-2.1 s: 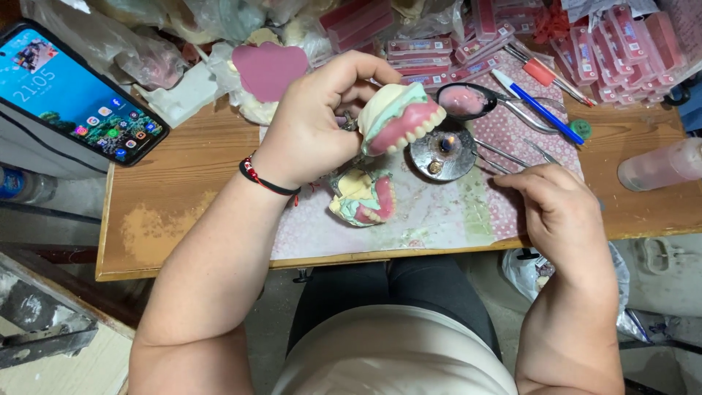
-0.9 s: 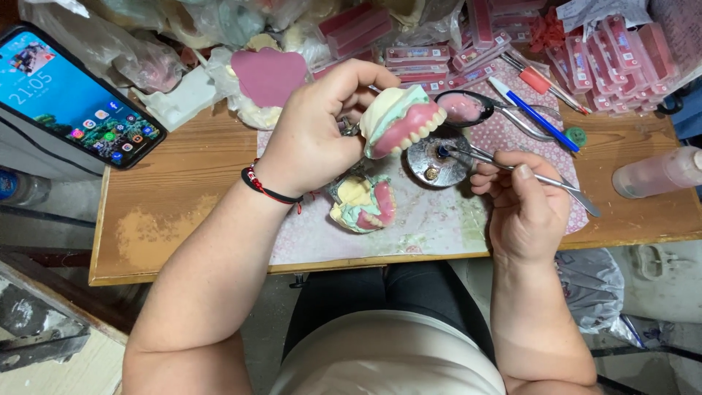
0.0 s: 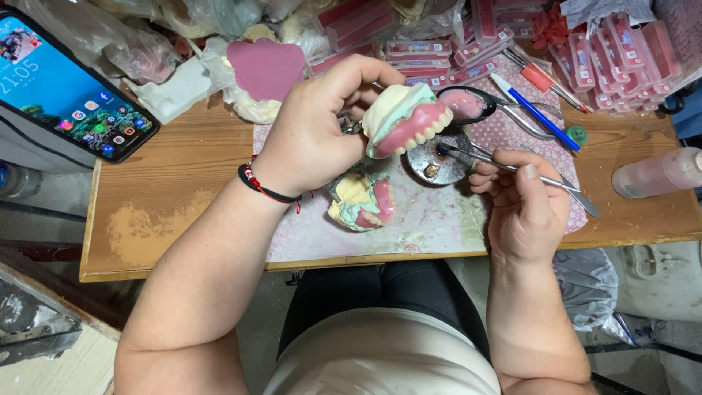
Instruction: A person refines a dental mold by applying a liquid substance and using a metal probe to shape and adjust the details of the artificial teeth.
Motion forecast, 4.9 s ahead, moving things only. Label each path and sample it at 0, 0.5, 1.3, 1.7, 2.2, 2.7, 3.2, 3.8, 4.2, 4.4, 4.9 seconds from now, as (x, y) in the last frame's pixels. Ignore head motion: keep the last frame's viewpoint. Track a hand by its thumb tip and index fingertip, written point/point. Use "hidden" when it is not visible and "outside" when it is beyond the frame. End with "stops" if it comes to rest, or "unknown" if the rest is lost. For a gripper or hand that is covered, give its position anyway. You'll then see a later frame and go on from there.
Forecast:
metal wax probe: (511, 169) (528, 139) (533, 137) (528, 135) (522, 133) (516, 153) (511, 155) (510, 156) (455, 198) (439, 208) (438, 208)
left hand: (354, 140)/(398, 89) (382, 135)/(399, 87) (364, 137)/(400, 89) (367, 138)/(401, 89) (368, 138)/(402, 88) (357, 141)/(382, 89) (353, 133)/(380, 95) (352, 135)/(384, 96) (357, 135)/(386, 101) (355, 136)/(384, 104) (351, 136)/(381, 104)
right hand: (523, 165)/(501, 157) (542, 135)/(528, 131) (545, 133)/(533, 128) (538, 131)/(526, 126) (534, 131)/(521, 125) (531, 149)/(511, 147) (529, 150)/(509, 149) (527, 152)/(511, 150) (470, 194)/(457, 193) (447, 207)/(433, 206) (445, 208)/(433, 205)

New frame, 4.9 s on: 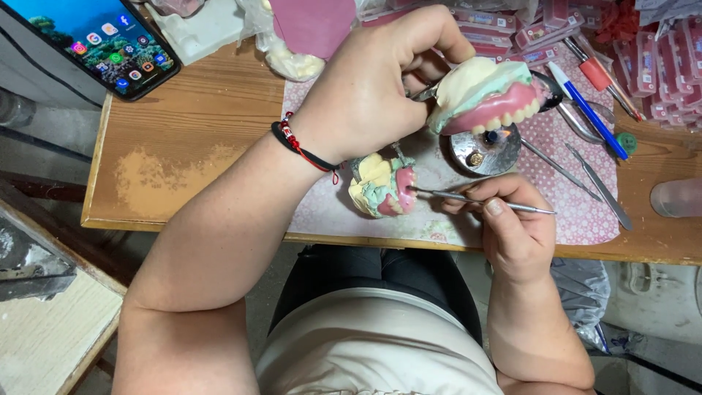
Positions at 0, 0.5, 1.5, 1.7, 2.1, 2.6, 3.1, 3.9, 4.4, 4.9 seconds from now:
metal wax probe: (482, 201) (483, 202) (480, 199) (483, 196) (486, 195) (566, 167) (565, 170) (609, 138) (601, 136) (601, 134)
left hand: (410, 108)/(461, 74) (412, 107)/(461, 75) (412, 108)/(462, 76) (410, 107)/(463, 75) (410, 109)/(462, 74) (420, 110)/(463, 74) (422, 114)/(474, 75) (418, 112)/(475, 77) (426, 117)/(476, 78) (424, 115)/(475, 79)
right hand: (490, 202)/(476, 196) (491, 203)/(476, 198) (490, 200)/(472, 193) (495, 197)/(477, 189) (498, 196)/(482, 190) (591, 168)/(566, 160) (579, 170)/(562, 163) (626, 137)/(610, 129) (619, 135)/(602, 130) (622, 132)/(602, 126)

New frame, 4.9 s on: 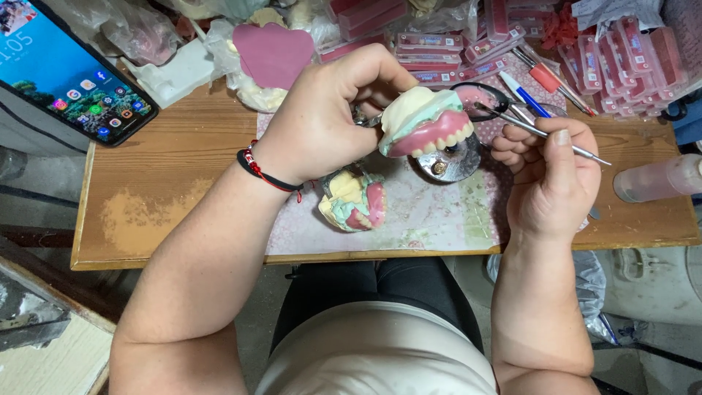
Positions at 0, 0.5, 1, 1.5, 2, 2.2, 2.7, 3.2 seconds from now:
metal wax probe: (543, 134) (544, 135) (541, 137) (540, 136) (526, 155) (526, 155) (453, 222) (443, 230)
right hand: (558, 131)/(543, 126) (569, 130)/(547, 130) (561, 133)/(540, 128) (561, 131)/(540, 128) (543, 149)/(523, 148) (542, 149)/(523, 149) (464, 224)/(449, 218) (448, 233)/(436, 226)

